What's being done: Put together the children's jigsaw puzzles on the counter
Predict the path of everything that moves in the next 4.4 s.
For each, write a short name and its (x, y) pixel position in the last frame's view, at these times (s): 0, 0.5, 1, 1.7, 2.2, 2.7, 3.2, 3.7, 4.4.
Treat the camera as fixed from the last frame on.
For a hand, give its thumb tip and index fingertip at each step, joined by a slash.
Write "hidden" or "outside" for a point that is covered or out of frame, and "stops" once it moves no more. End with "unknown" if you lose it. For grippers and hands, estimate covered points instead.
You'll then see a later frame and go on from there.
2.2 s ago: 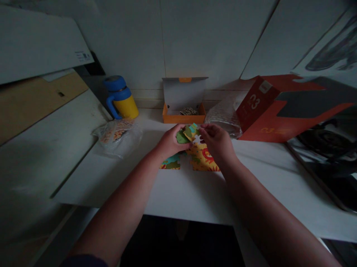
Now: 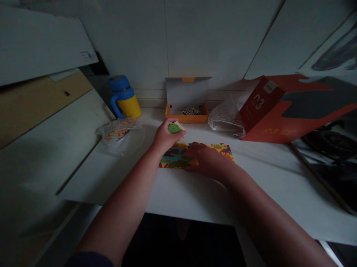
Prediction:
stack of puzzle pieces: (175, 128) (186, 138) (188, 139) (185, 137) (180, 129) (176, 126) (180, 129) (188, 137) (175, 130)
partly assembled yellow animal puzzle: (189, 157) (189, 157) (189, 157) (189, 157) (189, 157) (192, 159) (190, 171) stops
green puzzle piece: (175, 128) (186, 138) (189, 138) (194, 133) (204, 144) (197, 155) (185, 169) stops
light blue and green puzzle piece: hidden hidden hidden hidden (180, 129) (177, 125) (181, 128) (189, 137) (204, 147)
left hand: (184, 132)/(178, 122) (193, 145)/(194, 129) (192, 147)/(196, 128) (193, 143)/(191, 129) (187, 134)/(183, 122) (185, 130)/(179, 118) (189, 134)/(183, 122) (195, 143)/(195, 128) (184, 131)/(179, 121)
right hand: (188, 169)/(182, 159) (192, 141)/(198, 141) (191, 141)/(197, 142) (198, 131)/(202, 134) (209, 138)/(207, 137) (200, 149)/(199, 148) (189, 156)/(191, 159) (194, 137)/(197, 139) (206, 140)/(205, 141)

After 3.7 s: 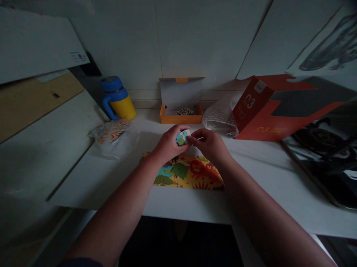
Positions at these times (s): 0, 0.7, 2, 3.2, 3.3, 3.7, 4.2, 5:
stack of puzzle pieces: (182, 138) (170, 131) (178, 134) (181, 137) (181, 137) (175, 131) (181, 137) (182, 139)
light blue and green puzzle piece: (183, 137) (199, 147) (200, 176) stops
blue and cream puzzle piece: hidden (170, 129) (178, 133) (192, 134) (193, 133) (192, 159) (192, 176) (192, 176)
olive foliage puzzle piece: hidden hidden hidden (180, 137) (181, 137) (175, 129) (182, 136) (192, 137)
left hand: (189, 143)/(189, 129) (179, 132)/(173, 122) (187, 139)/(182, 126) (191, 143)/(188, 131) (191, 143)/(188, 132) (184, 134)/(178, 124) (192, 145)/(187, 130) (194, 150)/(191, 131)
right hand: (188, 137)/(191, 139) (200, 140)/(199, 141) (193, 143)/(196, 146) (193, 133)/(196, 135) (195, 131)/(198, 133) (191, 153)/(194, 155) (191, 137)/(193, 141) (195, 133)/(198, 134)

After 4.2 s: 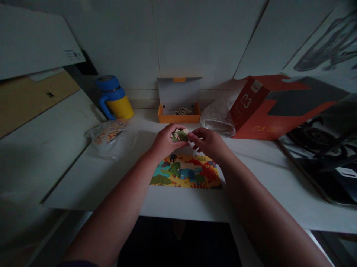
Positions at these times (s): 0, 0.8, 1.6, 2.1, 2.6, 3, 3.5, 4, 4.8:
stack of puzzle pieces: (179, 136) (180, 139) (178, 136) (177, 136) (178, 136) (180, 137) (182, 134) (176, 128) (182, 132)
olive foliage puzzle piece: (180, 136) (190, 136) (186, 167) (186, 167) hidden hidden hidden hidden hidden
cream and green puzzle piece: hidden (180, 140) (182, 135) (197, 133) (183, 164) (181, 167) (181, 167) hidden hidden
pink and turquoise striped puzzle piece: hidden hidden hidden (177, 134) (179, 135) (183, 136) (197, 126) (184, 157) (184, 157)
tree branch puzzle piece: hidden hidden hidden hidden hidden hidden (182, 132) (176, 127) (187, 132)
left hand: (190, 144)/(185, 129) (192, 149)/(189, 131) (189, 145)/(183, 126) (181, 135)/(179, 123) (179, 131)/(179, 124) (184, 134)/(183, 124) (185, 137)/(184, 124) (180, 129)/(172, 121) (187, 132)/(186, 129)
right hand: (189, 136)/(191, 140) (193, 132)/(196, 134) (190, 137)/(193, 141) (199, 132)/(201, 135) (188, 158)/(191, 158) (185, 137)/(191, 137) (202, 125)/(206, 129) (188, 149)/(191, 149) (186, 139)/(194, 131)

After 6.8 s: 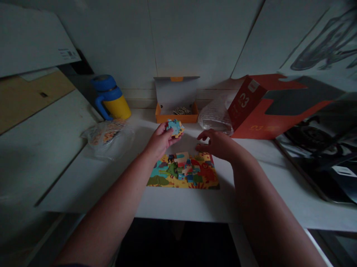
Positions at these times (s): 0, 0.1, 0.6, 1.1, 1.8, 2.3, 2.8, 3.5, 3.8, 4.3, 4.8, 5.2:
green puzzle piece: (172, 169) (172, 169) (172, 169) (172, 169) (172, 169) (172, 169) (172, 169) (172, 169) (172, 169) (173, 171) (182, 158) (205, 140)
blue and cream puzzle piece: (189, 177) (189, 177) (189, 177) (189, 177) (189, 177) (189, 177) (189, 177) (192, 172) (193, 174) (194, 177) stops
cream and green puzzle piece: hidden hidden (183, 160) (189, 158) (188, 158) (192, 159) stops
pink and turquoise striped puzzle piece: (182, 157) (182, 157) (193, 155) (203, 153) (195, 151) (204, 150) (213, 155) stops
right hand: (197, 150)/(197, 142) (189, 159)/(187, 144) (188, 171)/(182, 152) (202, 162)/(198, 151) (194, 156)/(197, 146) (204, 157)/(201, 146) (214, 163)/(211, 150) (197, 181)/(188, 165) (177, 174)/(182, 161) (174, 182)/(174, 166) (182, 157)/(176, 154) (207, 137)/(201, 133)

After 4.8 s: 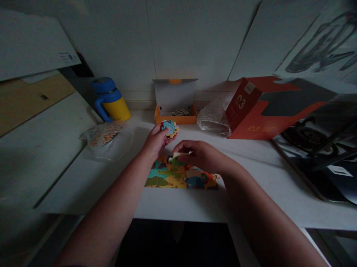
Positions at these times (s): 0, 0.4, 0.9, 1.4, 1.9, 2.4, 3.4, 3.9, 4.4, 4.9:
green puzzle piece: (180, 158) (203, 141) stops
blue and cream puzzle piece: (195, 179) (195, 179) (195, 179) (195, 179) (195, 179) (195, 179) (195, 179) (195, 179) (194, 184) (221, 174)
cream and green puzzle piece: (190, 159) (190, 159) (190, 159) (190, 159) (190, 159) (192, 157) (190, 163) (183, 161) (162, 176) (162, 176)
right hand: (181, 158)/(175, 155) (205, 138)/(199, 134) (203, 136)/(198, 131) (203, 138)/(197, 132) (201, 143)/(198, 136) (195, 166)/(190, 151) (190, 172)/(188, 159) (180, 159)/(179, 159) (194, 191)/(188, 172) (220, 181)/(224, 170)

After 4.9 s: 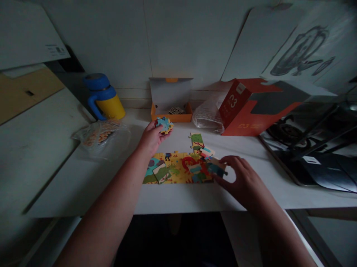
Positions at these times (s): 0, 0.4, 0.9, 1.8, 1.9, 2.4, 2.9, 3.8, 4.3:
light blue and green puzzle piece: (196, 173) (196, 173) (196, 173) (196, 173) (196, 173) (196, 173) (195, 172) (192, 141) (189, 137)
blue and cream puzzle piece: (216, 168) (223, 166) (233, 164) hidden hidden hidden hidden hidden hidden
pink and turquoise striped puzzle piece: (207, 152) (207, 152) (207, 152) (207, 152) (209, 152) (214, 148) (220, 150) hidden hidden
right hand: (215, 175)/(218, 164) (219, 176)/(215, 172) (203, 167)/(197, 164) (208, 157)/(211, 149) (204, 160)/(206, 149) (216, 146)/(217, 145) (203, 177)/(197, 164) (193, 148)/(192, 137) (191, 142)/(190, 133)

